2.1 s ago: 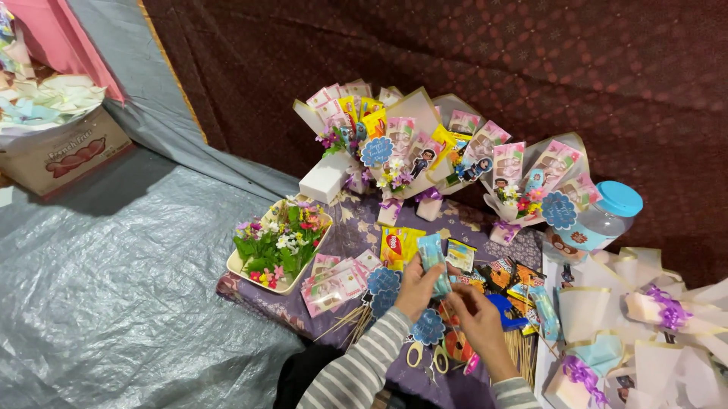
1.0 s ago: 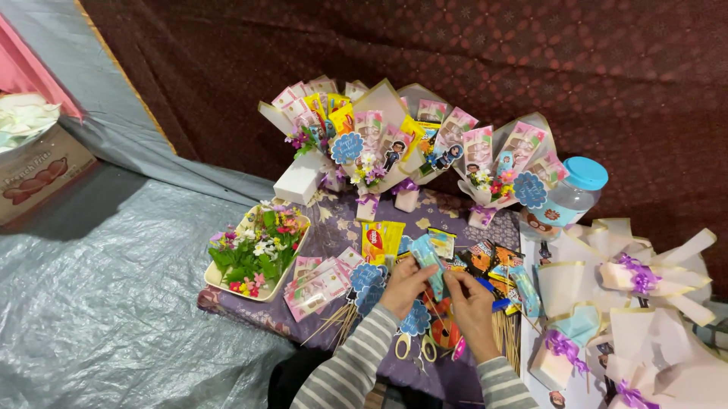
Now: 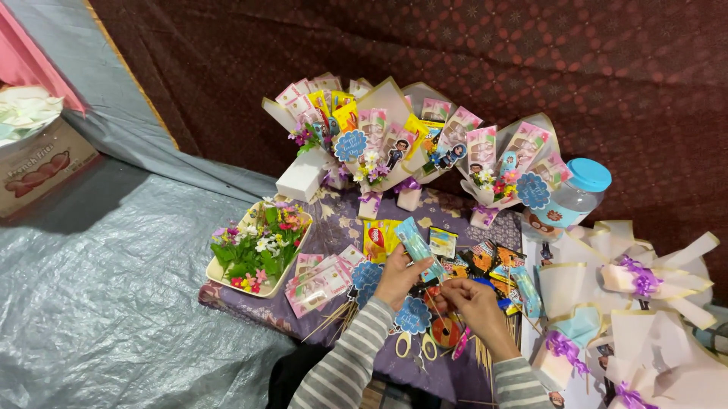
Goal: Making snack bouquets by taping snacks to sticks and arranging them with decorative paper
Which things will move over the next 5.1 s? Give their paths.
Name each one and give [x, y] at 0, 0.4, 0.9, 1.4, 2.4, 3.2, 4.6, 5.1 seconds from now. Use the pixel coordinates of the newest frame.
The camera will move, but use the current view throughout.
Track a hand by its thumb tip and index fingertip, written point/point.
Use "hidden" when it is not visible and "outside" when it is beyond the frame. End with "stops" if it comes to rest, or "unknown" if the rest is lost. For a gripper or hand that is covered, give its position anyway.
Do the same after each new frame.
blue tape dispenser: [487, 289] [487, 289] [487, 289] [487, 289] [480, 292] [495, 269] [451, 272] [449, 268]
left hand: [430, 264]/[424, 247] [429, 263]/[424, 243] [425, 257]/[428, 244] [430, 270]/[428, 254] [404, 242]/[424, 257] [420, 271]/[442, 258] [419, 271]/[438, 245] [419, 272]/[436, 241]
right hand: [446, 292]/[441, 291] [442, 294]/[439, 286] [437, 290]/[437, 285] [441, 288]/[437, 284] [489, 308]/[489, 304] [491, 293]/[499, 281] [474, 285]/[463, 286] [468, 291]/[466, 294]

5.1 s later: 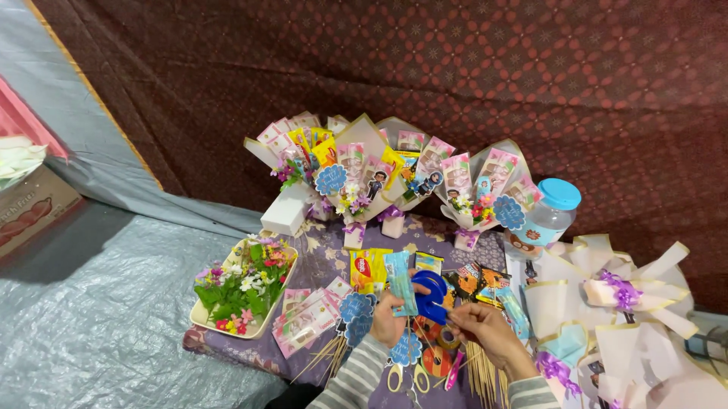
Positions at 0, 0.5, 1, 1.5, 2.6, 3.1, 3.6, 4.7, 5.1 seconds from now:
light blue snack bar on a stick: [399, 283] [385, 276] [405, 283] [419, 285] [418, 279] [423, 284] [442, 300] [445, 304] [457, 317]
blue tape dispenser: [430, 295] [420, 284] [432, 292] [485, 326] [496, 328] stops
left hand: [402, 300]/[417, 269] [388, 291]/[397, 266] [407, 295]/[426, 281] [426, 307]/[425, 281] [423, 297]/[414, 277] [426, 304]/[424, 285] [437, 319]/[439, 298] [444, 327]/[453, 305] [453, 324]/[465, 326]
right hand: [453, 316]/[451, 320] [447, 318]/[441, 307] [451, 309]/[473, 276] [489, 306]/[504, 282] [430, 320]/[429, 324] [454, 306]/[462, 286] [452, 308]/[458, 278] [452, 300]/[459, 286] [466, 296]/[470, 313]

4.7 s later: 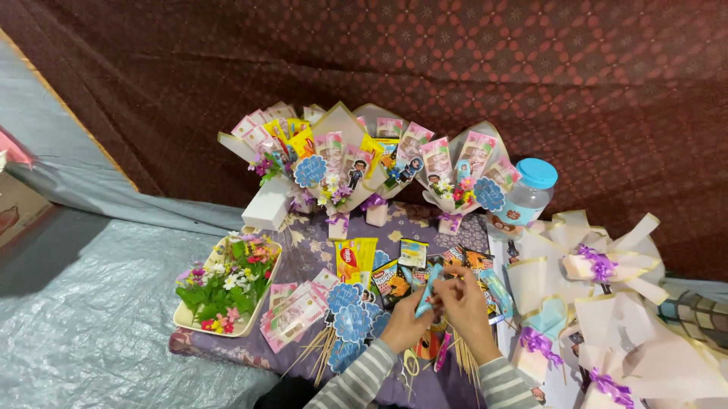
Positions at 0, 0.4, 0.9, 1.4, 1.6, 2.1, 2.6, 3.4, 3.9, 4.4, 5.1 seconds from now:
light blue snack bar on a stick: [429, 291] [441, 303] [438, 306] [399, 265] [397, 265] [396, 263] [391, 270] [425, 268] [406, 286] [385, 294] [390, 296]
left hand: [429, 314]/[436, 292] [437, 310]/[449, 311] [436, 313]/[438, 324] [402, 278]/[410, 289] [400, 276]/[408, 285] [395, 274]/[393, 260] [397, 278]/[394, 264] [391, 272]/[387, 259] [408, 299]/[409, 286] [384, 305]/[389, 295] [395, 303]/[393, 297]
right hand: [435, 286]/[442, 272] [449, 282]/[454, 298] [451, 276]/[445, 281] [420, 302]/[412, 303] [413, 302]/[403, 300] [417, 299]/[418, 289] [413, 307]/[409, 297] [431, 289]/[429, 294] [414, 312]/[420, 308] [408, 330]/[408, 311] [423, 308]/[407, 326]

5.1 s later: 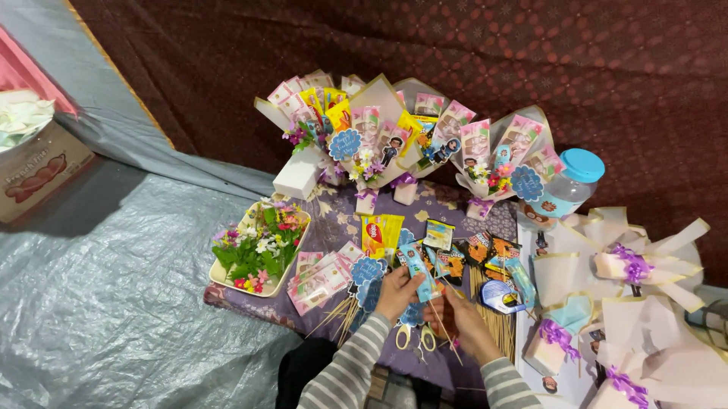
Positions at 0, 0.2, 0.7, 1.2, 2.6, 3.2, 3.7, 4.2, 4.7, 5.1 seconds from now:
light blue snack bar on a stick: [417, 272] [426, 275] [468, 270] [462, 278] [452, 286] [460, 308] [460, 299] [476, 281] [470, 290] [469, 293]
Malkist cracker packet on a stick: [439, 235] [439, 235] [439, 235] [439, 235] [439, 235] [439, 235] [439, 235] [439, 235] [454, 239] [480, 241]
left hand: [422, 279]/[420, 273] [428, 284]/[427, 281] [441, 314]/[442, 312] [444, 314]/[446, 310] [446, 305]/[444, 301] [450, 329]/[448, 324] [449, 323]/[451, 314] [433, 281]/[428, 292] [450, 301]/[451, 300] [463, 319]/[462, 317]
right hand: [449, 287]/[431, 302] [438, 301]/[435, 301] [452, 291]/[451, 285] [449, 288]/[453, 289] [445, 286]/[456, 286] [466, 275]/[465, 296] [475, 275]/[468, 281] [475, 282]/[483, 279] [463, 279]/[469, 281] [477, 275]/[474, 274]

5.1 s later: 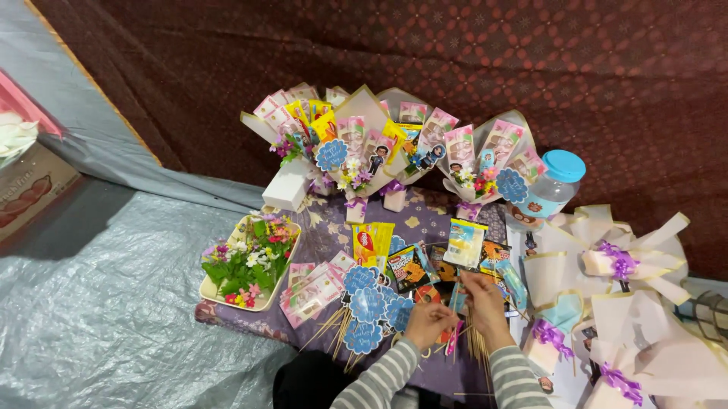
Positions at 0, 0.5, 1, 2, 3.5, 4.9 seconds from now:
light blue snack bar on a stick: [458, 295] [465, 277] [465, 277] [465, 277] [465, 277] hidden
Malkist cracker packet on a stick: [465, 243] [426, 257] [422, 260] [435, 258] [440, 261] [447, 271]
left hand: [455, 322]/[454, 319] [426, 279]/[426, 266] [424, 281]/[426, 277] [424, 278]/[414, 270] [429, 291]/[418, 271] [426, 294]/[422, 280]
right hand: [466, 276]/[463, 275] [436, 292]/[434, 292] [438, 291]/[435, 288] [445, 286]/[450, 286] [445, 287]/[448, 284] [460, 281]/[458, 281]

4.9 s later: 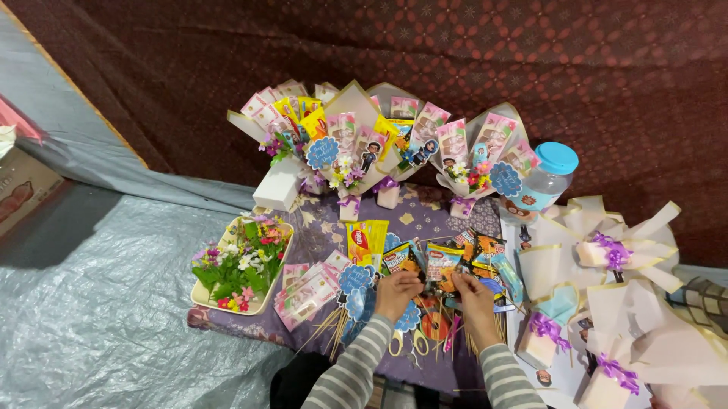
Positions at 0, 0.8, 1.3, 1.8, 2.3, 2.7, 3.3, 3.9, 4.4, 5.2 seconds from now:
Malkist cracker packet on a stick: [442, 267] [460, 263] [460, 263] [460, 263] [460, 263] [460, 263] hidden hidden hidden hidden
gold-edged paper bouquet wrapper with purple bow: [609, 252] [609, 252] [609, 252] [609, 252] [627, 239] [654, 160] [414, 221] [432, 257] [439, 275] [433, 273]
left hand: [421, 290]/[418, 277] [406, 275]/[412, 276] [406, 287]/[410, 282] [412, 280]/[416, 277] [418, 279]/[421, 275] [420, 279]/[424, 272] [418, 283]/[410, 261] [408, 298]/[406, 274] [410, 333]/[413, 305] [412, 328]/[416, 305]
right hand: [456, 277]/[454, 277] [541, 286]/[571, 290] [543, 304]/[574, 311] [607, 233]/[599, 233] [614, 232]/[606, 236] [570, 218]/[573, 217] [426, 295]/[430, 280] [457, 273]/[471, 215] [480, 245]/[490, 210] [526, 214]/[530, 207]

